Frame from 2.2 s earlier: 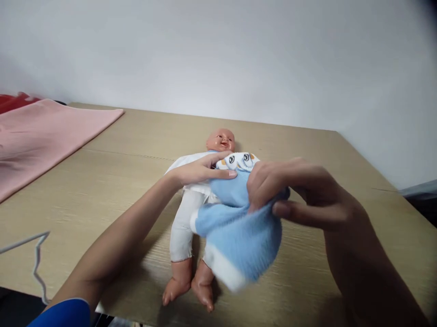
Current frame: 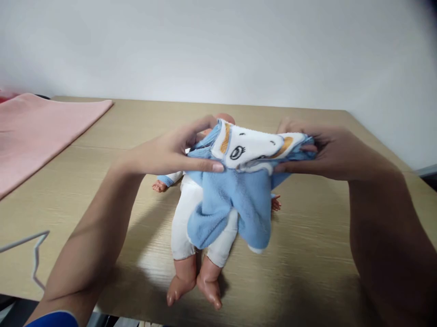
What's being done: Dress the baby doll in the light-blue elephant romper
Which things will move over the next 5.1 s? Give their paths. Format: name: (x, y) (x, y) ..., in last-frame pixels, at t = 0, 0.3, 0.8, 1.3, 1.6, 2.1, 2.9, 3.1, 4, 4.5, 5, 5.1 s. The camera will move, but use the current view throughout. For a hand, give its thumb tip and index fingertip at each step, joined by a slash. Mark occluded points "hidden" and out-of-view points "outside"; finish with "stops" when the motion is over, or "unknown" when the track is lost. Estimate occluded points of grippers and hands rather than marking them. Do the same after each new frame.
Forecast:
light-blue elephant romper: (236, 186) (234, 181) (234, 185) (235, 186) (242, 177) (239, 189) (241, 204) (247, 180) (245, 168) (247, 173) (247, 169) (247, 166)
left hand: (222, 172)/(227, 149) (221, 172)/(229, 151) (220, 171)/(220, 141) (223, 166)/(227, 151) (220, 159)/(228, 138) (227, 145)/(226, 144) (253, 180)/(239, 172) (232, 211)/(215, 185) (241, 144)/(225, 180) (235, 190)/(220, 174) (235, 170)/(203, 173) (235, 167)/(205, 172)
right hand: (274, 169)/(297, 156) (284, 153)/(317, 152) (259, 185)/(247, 152) (260, 169)/(263, 159) (260, 163)/(265, 152) (248, 197)/(260, 187) (240, 213)/(248, 207) (243, 164)/(232, 162) (265, 138)/(234, 130) (259, 216)/(226, 179) (234, 197)/(220, 159) (233, 188)/(224, 159)

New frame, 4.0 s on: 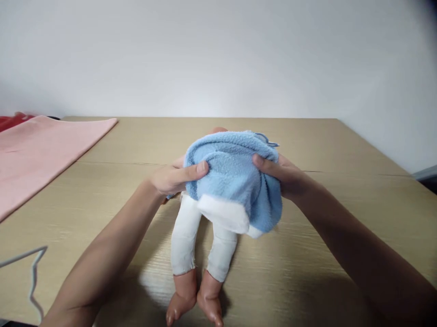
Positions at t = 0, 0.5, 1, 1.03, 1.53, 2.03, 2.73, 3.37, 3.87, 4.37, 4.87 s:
light-blue elephant romper: (234, 180) (236, 184) (237, 180) (237, 178) (231, 209) (206, 308) (201, 306) (199, 279) (201, 256) (192, 277) (205, 277)
left hand: (223, 162)/(216, 192) (224, 201)/(213, 186) (227, 182)/(198, 186) (227, 178)/(199, 185) (210, 188)/(204, 191) (172, 284)/(173, 270) (171, 284)/(174, 272) (170, 276)/(173, 260) (173, 276)/(178, 254) (151, 250)/(159, 237) (175, 239)/(182, 210)
right hand: (249, 153)/(225, 144) (247, 225)/(218, 190) (225, 208)/(213, 172) (224, 199)/(217, 171) (220, 190)/(217, 186) unknown

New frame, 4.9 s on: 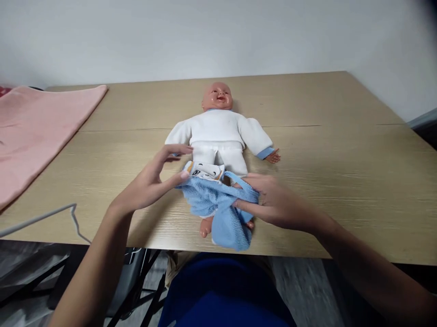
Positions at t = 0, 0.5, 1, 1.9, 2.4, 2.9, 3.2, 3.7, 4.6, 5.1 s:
light-blue elephant romper: (218, 200) (224, 201) (227, 194) (228, 186) (228, 179) (229, 182) (231, 181) (241, 193) (244, 197) (246, 200)
left hand: (191, 175)/(194, 154) (219, 203)/(222, 191) (220, 197)/(237, 190) (223, 179)/(233, 173) (220, 167)/(243, 167) (225, 183)/(228, 180) (231, 185)/(238, 179) (239, 193)/(245, 182) (240, 189)/(252, 171) (243, 193)/(252, 170)
right hand: (231, 203)/(239, 203) (241, 204)/(248, 209) (252, 200)/(238, 189) (243, 178)/(241, 195) (247, 180)/(232, 197) unknown

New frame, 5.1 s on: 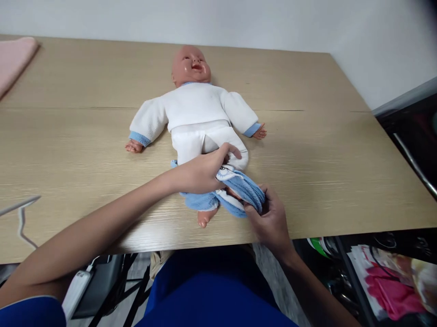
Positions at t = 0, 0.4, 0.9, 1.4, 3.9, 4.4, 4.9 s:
baby doll in white top: (201, 125) (201, 125) (201, 125) (200, 122) (211, 128) (214, 133) (215, 133)
light-blue elephant romper: (231, 191) (226, 181) (221, 178) (214, 175) (214, 145) (217, 148) (217, 149)
left hand: (228, 184)/(237, 159) (222, 185)/(241, 157) (230, 190)/(232, 175) (206, 186)/(205, 157) (181, 133)/(185, 133) (174, 130)/(182, 127) (176, 121)/(179, 128)
right hand: (242, 202)/(249, 201) (231, 198)/(242, 189) (244, 182)/(240, 172) (243, 167)/(242, 165) unknown

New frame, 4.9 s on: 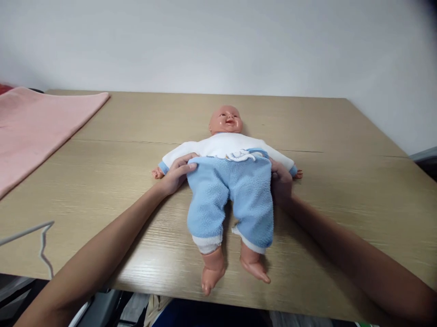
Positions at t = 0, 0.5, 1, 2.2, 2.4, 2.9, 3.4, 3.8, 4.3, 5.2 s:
baby doll in white top: (229, 173) (229, 173) (229, 173) (229, 173) (229, 173) (238, 169) (231, 165) (232, 169) stops
light-blue elephant romper: (231, 189) (232, 183) (230, 187) (227, 177) (222, 171) (217, 169) (214, 168) (212, 168) (218, 176) (230, 187)
left hand: (196, 163)/(198, 166) (205, 145)/(202, 138) unknown

